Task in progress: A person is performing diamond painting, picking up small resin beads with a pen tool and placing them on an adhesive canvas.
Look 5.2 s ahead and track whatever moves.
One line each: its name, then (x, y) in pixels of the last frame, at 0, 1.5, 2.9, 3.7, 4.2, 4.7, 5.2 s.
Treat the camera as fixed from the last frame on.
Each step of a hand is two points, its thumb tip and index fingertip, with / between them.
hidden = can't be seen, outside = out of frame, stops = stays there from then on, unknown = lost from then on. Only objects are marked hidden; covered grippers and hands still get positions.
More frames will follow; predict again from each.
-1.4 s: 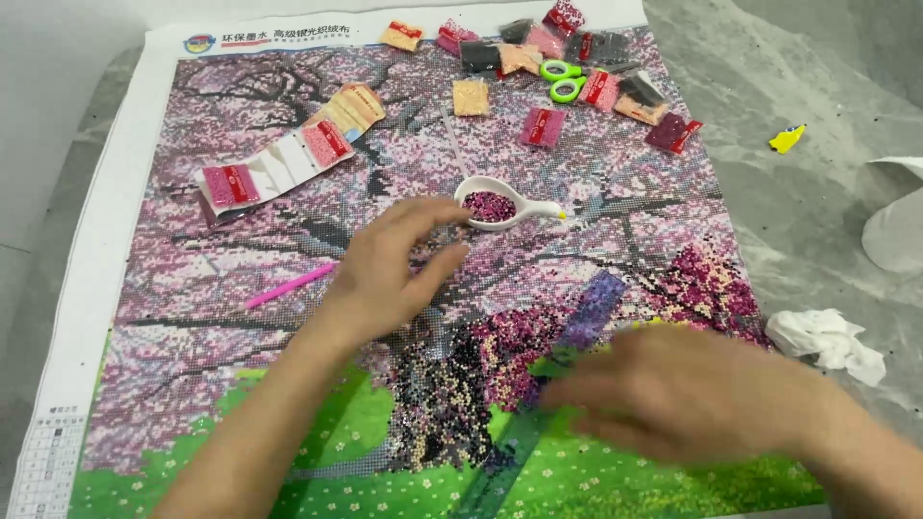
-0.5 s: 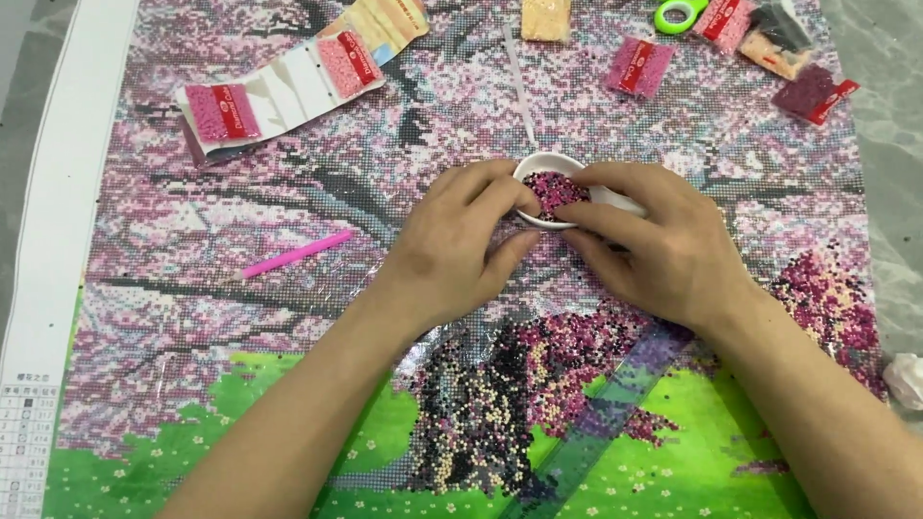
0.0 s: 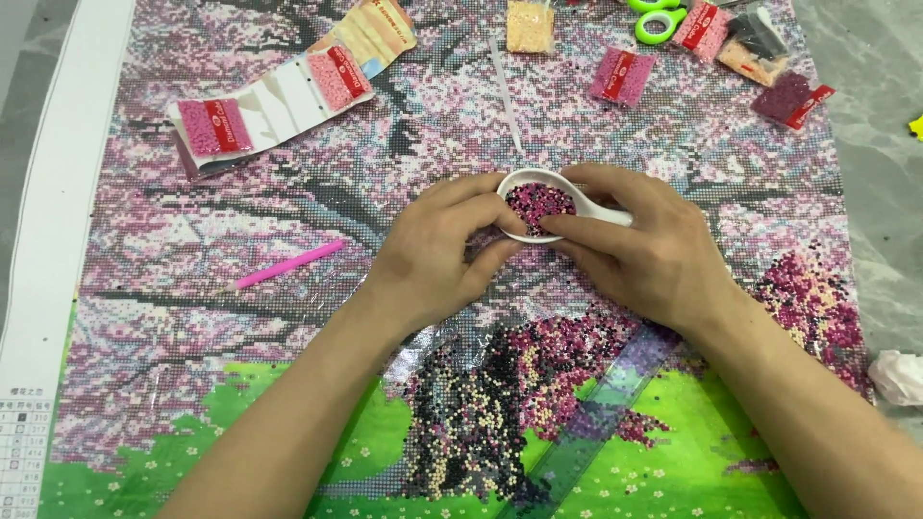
pink diamond painting pen: (288, 265) (457, 108) (456, 118) (529, 154) (467, 104) (472, 129) (508, 150)
left hand: (517, 250)/(519, 231) (479, 224)/(501, 202) (448, 128)/(452, 109) (553, 170)/(543, 173) (487, 116)/(475, 65) (493, 125)/(501, 83) (548, 147)/(550, 164)
right hand: (557, 239)/(550, 218) (595, 195)/(578, 175) (591, 201)/(570, 179) (585, 203)/(561, 191) stops

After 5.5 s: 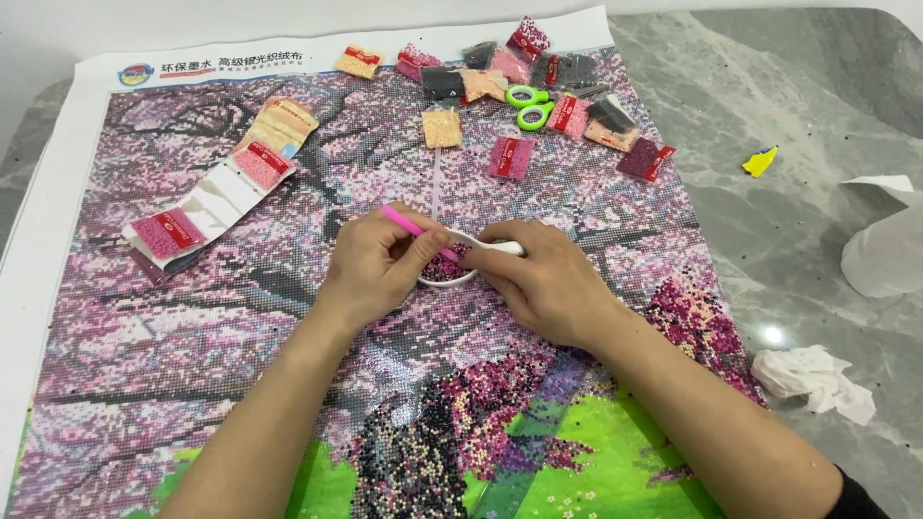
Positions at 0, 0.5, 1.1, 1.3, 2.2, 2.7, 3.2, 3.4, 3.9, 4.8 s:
pink diamond painting pen: (418, 232) (421, 238) (404, 222) (408, 228) (417, 235) (419, 236) (411, 230) (401, 230) (516, 335) (505, 325)
left hand: (443, 228)/(450, 240) (452, 235)/(456, 242) (430, 222)/(443, 235) (430, 224)/(443, 237) (446, 236)/(452, 250) (447, 238)/(453, 252) (433, 229)/(442, 246) (424, 224)/(434, 237) (551, 351)/(537, 351) (543, 339)/(532, 352)
right hand: (483, 264)/(462, 259) (482, 263)/(465, 264) (538, 383)/(581, 332) (536, 376)/(581, 334) (536, 354)/(568, 333) (535, 356)/(569, 332) (532, 340)/(567, 331) (584, 275)/(608, 301) (835, 221)/(817, 194) (755, 291)/(749, 207)

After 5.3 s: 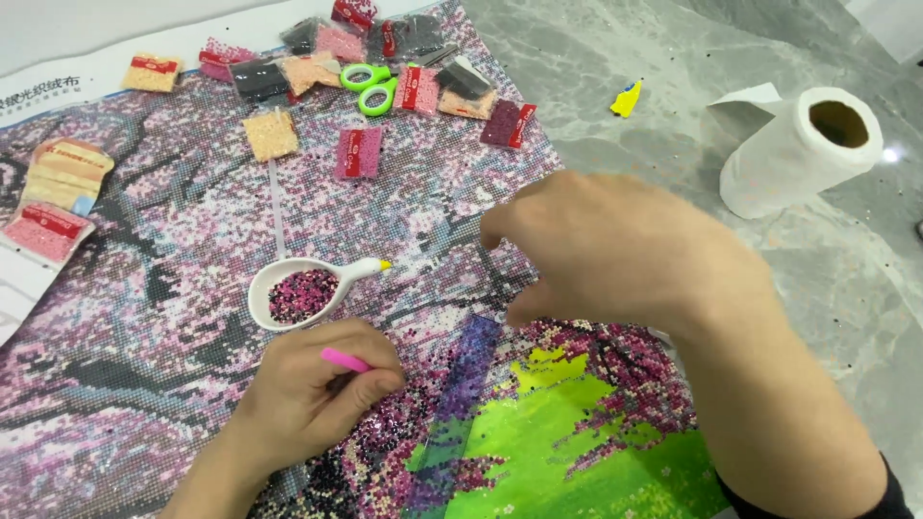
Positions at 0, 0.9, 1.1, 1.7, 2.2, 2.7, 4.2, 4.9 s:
pink diamond painting pen: (353, 365) (334, 342) (337, 341) (339, 345) (337, 345) (357, 358) (410, 444) (407, 443)
translucent blue ruler: (444, 444) (444, 444) (446, 435) (425, 431) (404, 442) (346, 459) (364, 387) (364, 380)
left hand: (398, 375)/(401, 382) (367, 352)/(384, 374) (369, 353)/(383, 375) (369, 353)/(382, 373) (362, 344)/(376, 377) (374, 367)/(344, 425) (378, 482)/(361, 483) (364, 482)/(355, 483)
right hand: (520, 331)/(504, 253) (466, 389)/(493, 301) (466, 388)/(491, 303) (441, 404)/(441, 310) (396, 402)/(415, 328) (351, 365)/(406, 326) (349, 388)/(411, 329) (349, 388)/(409, 328)

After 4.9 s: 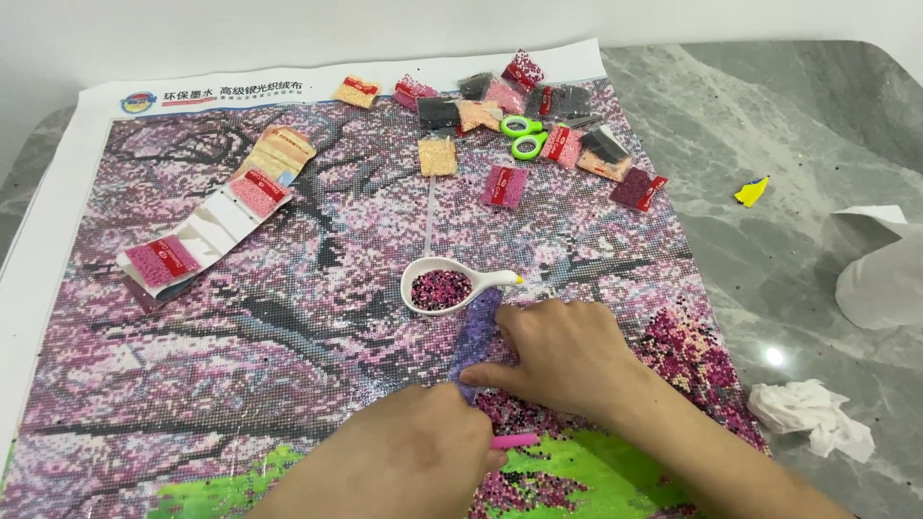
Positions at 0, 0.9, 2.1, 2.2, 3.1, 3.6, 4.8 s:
pink diamond painting pen: (505, 443) (512, 411) (388, 244) (385, 245) (381, 261) (370, 255) (382, 260)
translucent blue ruler: (463, 379) (442, 483) (433, 462) (426, 479) (432, 473) stops
left hand: (462, 466)/(450, 465) (519, 422)/(476, 435) (407, 253)/(422, 267) (408, 256)/(421, 271) (400, 263)/(406, 296) (384, 254)/(400, 278) (385, 267)/(378, 280)
right hand: (463, 379)/(522, 342) (495, 358)/(529, 352) (470, 353)/(530, 349) (472, 355)/(531, 351) (470, 355)/(530, 353) (476, 348)/(531, 344) (474, 345)/(532, 350)

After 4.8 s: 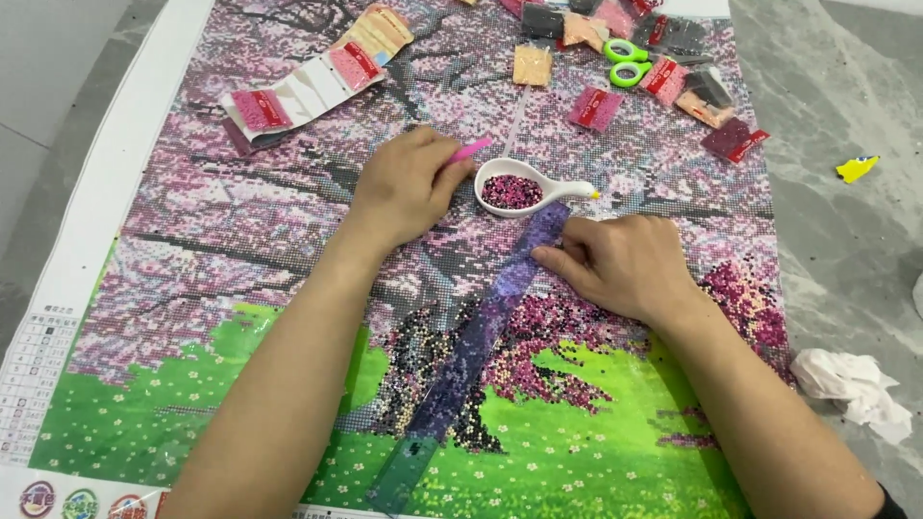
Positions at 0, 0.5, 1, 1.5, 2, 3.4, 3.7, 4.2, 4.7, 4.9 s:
pink diamond painting pen: (464, 151) (435, 132) (347, 106) (354, 90) (365, 89) (347, 112) (338, 111) (304, 94) (329, 99) (326, 97)
cardboard strip with bead packets: (319, 85) (319, 85) (319, 85) (319, 85) (319, 85) (410, 67) (388, 70) (362, 67) stops
left hand: (467, 157)/(455, 173) (446, 130)/(450, 153) (342, 81)/(380, 93) (376, 98)/(397, 94) (386, 103)/(407, 99) (407, 123)/(352, 120) (355, 89)/(351, 136) (317, 86)/(315, 90) (376, 115)/(335, 92) (359, 107)/(334, 97)

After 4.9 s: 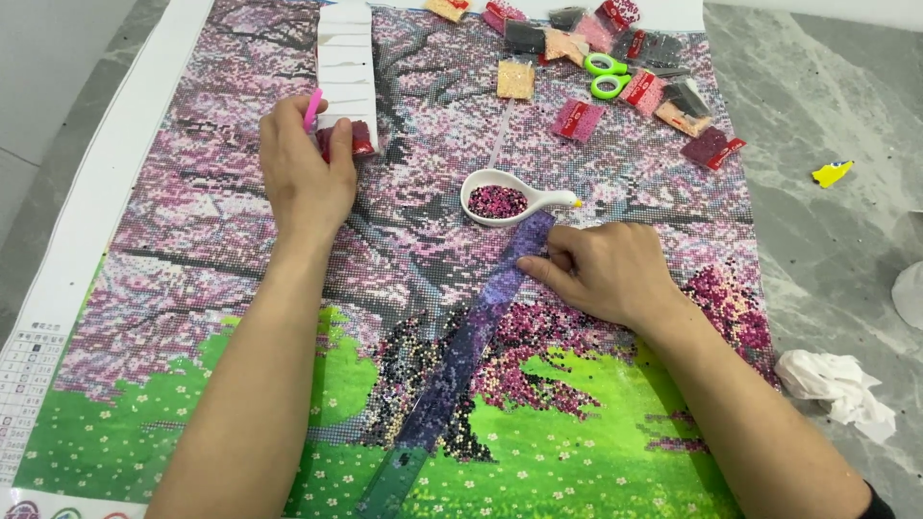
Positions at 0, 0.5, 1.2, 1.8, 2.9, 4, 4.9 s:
pink diamond painting pen: (312, 112) (322, 113) (301, 110) (314, 114) (420, 180) stops
left hand: (344, 121)/(319, 112) (384, 140)/(327, 108) (350, 149)/(306, 108) (375, 141)/(316, 110) (437, 177)/(436, 175) stops

